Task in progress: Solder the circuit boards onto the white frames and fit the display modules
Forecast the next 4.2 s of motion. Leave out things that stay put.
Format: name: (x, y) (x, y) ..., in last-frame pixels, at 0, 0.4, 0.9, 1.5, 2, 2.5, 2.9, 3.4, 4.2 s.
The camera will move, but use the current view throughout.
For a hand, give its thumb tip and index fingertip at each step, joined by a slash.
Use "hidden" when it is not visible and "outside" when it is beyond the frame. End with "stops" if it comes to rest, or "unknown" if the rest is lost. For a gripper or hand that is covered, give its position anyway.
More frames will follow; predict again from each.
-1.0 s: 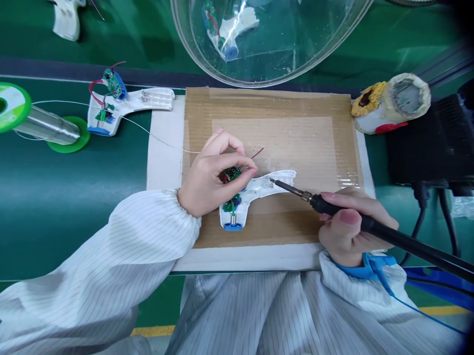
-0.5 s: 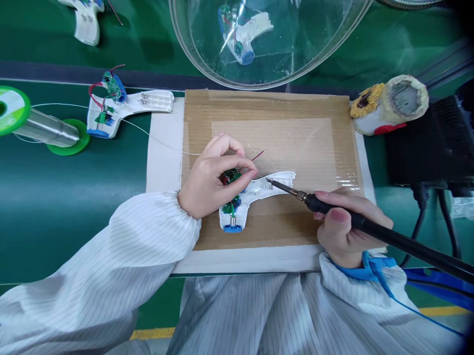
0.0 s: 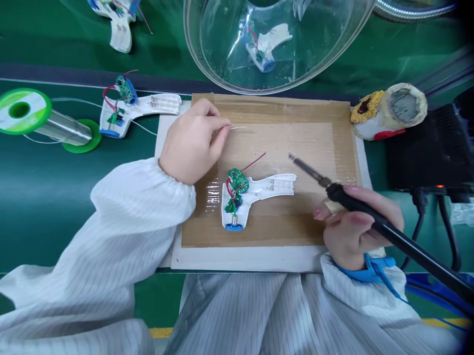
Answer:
black soldering iron: (355, 205) (309, 193) (308, 190) (341, 213) (347, 215) (347, 193) (312, 190) stops
thin silver solder wire: (154, 133) (195, 143) stops
white frame with green circuit board: (250, 193) (251, 192) (260, 186) stops
left hand: (233, 133)/(236, 134) (264, 159)/(267, 167) (258, 181)/(260, 186) (259, 181)/(261, 186) (258, 182)/(260, 187) (257, 181)/(260, 187) (258, 180)/(259, 185) stops
right hand: (344, 209)/(336, 186) (285, 189)/(285, 170) (288, 188)/(285, 170) (333, 206)/(316, 196) (345, 207)/(321, 198) (329, 193)/(333, 172) (286, 190)/(288, 170) unknown

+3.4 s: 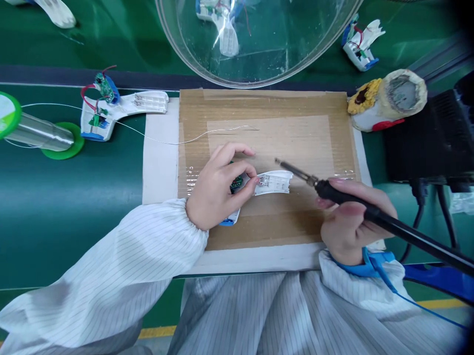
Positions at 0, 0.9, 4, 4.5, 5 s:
black soldering iron: (309, 188) (309, 188) hidden (310, 196) (304, 179)
thin silver solder wire: (185, 142) (185, 142) (185, 142) (185, 142) (229, 130)
white frame with green circuit board: hidden hidden hidden (252, 202) (237, 199)
white frame with green circuit board: hidden hidden (146, 44) outside outside
left hand: (254, 176)/(255, 183) (253, 177)/(254, 182) (126, 35)/(117, 24) (171, 136)/(171, 133) (222, 141)/(235, 136)

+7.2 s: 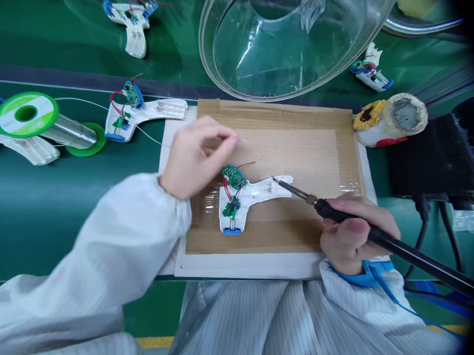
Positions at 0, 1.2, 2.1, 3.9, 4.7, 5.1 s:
black soldering iron: hidden (303, 195) hidden (343, 213) (310, 193) (324, 192)
thin silver solder wire: (163, 144) (198, 147) stops
white frame with green circuit board: (248, 195) (258, 194) (256, 192) (259, 191) hidden hidden
left hand: (237, 143)/(240, 148) (259, 187)/(262, 193) (257, 186)/(259, 191) (257, 185)/(258, 190) (192, 159)/(184, 163) (152, 69)/(142, 69)

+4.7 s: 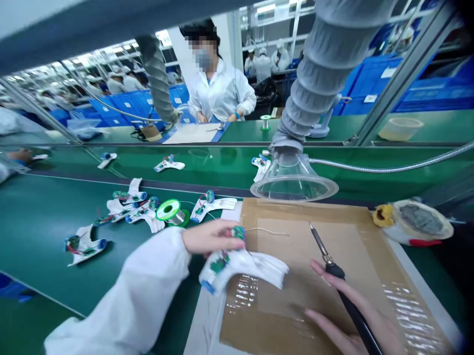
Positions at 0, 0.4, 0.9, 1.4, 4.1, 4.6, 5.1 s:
black soldering iron: (342, 289) (354, 290) (382, 296) hidden (370, 319) (365, 304) (362, 292)
thin silver solder wire: (259, 230) (259, 230) (221, 186) (194, 246) (238, 228) (239, 228) (241, 224)
white frame with green circuit board: (238, 263) (231, 162) stops
white frame with green circuit board: (211, 205) (213, 203) (188, 176) (305, 286) (282, 280) stops
left hand: (246, 243)/(237, 242) (230, 190)/(223, 185) (178, 180)/(187, 163) (309, 272)/(311, 260) (279, 263)/(279, 268) (277, 253)/(276, 257) (300, 254)/(295, 265)
right hand: (315, 304)/(318, 273) (329, 303)/(332, 277) (345, 302)/(356, 275) unknown

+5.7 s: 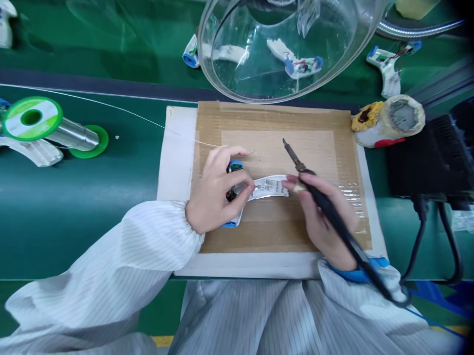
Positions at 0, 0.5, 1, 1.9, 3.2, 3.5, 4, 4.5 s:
black soldering iron: (320, 197) (334, 213) (400, 177) (348, 198) (317, 193) (342, 190) (351, 174) (356, 182)
left hand: (251, 185)/(252, 191) (253, 186)/(254, 192) (251, 185)/(254, 192) (254, 183)/(255, 189) (249, 186)/(253, 181) (175, 135)/(168, 144) unknown
right hand: (299, 194)/(299, 176) (322, 204)/(306, 203) (396, 171)/(401, 142) (328, 196)/(318, 175) (279, 201)/(292, 174) (299, 207)/(324, 182) (312, 191)/(343, 163) (316, 192)/(342, 167)

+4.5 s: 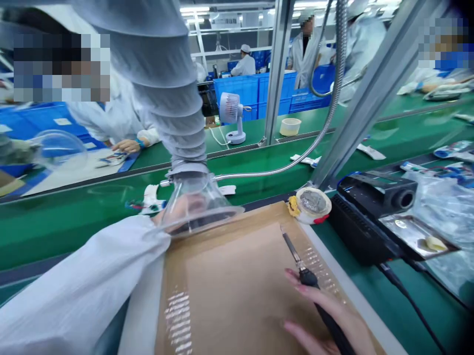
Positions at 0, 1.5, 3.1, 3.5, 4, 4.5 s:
black soldering iron: (315, 293) (285, 302) hidden hidden outside outside
thin silver solder wire: hidden outside (141, 317) (139, 320) (144, 317) outside
white frame with green circuit board: hidden (232, 338) outside stops
right hand: (293, 314)/(291, 286) (268, 328)/(260, 285) unknown

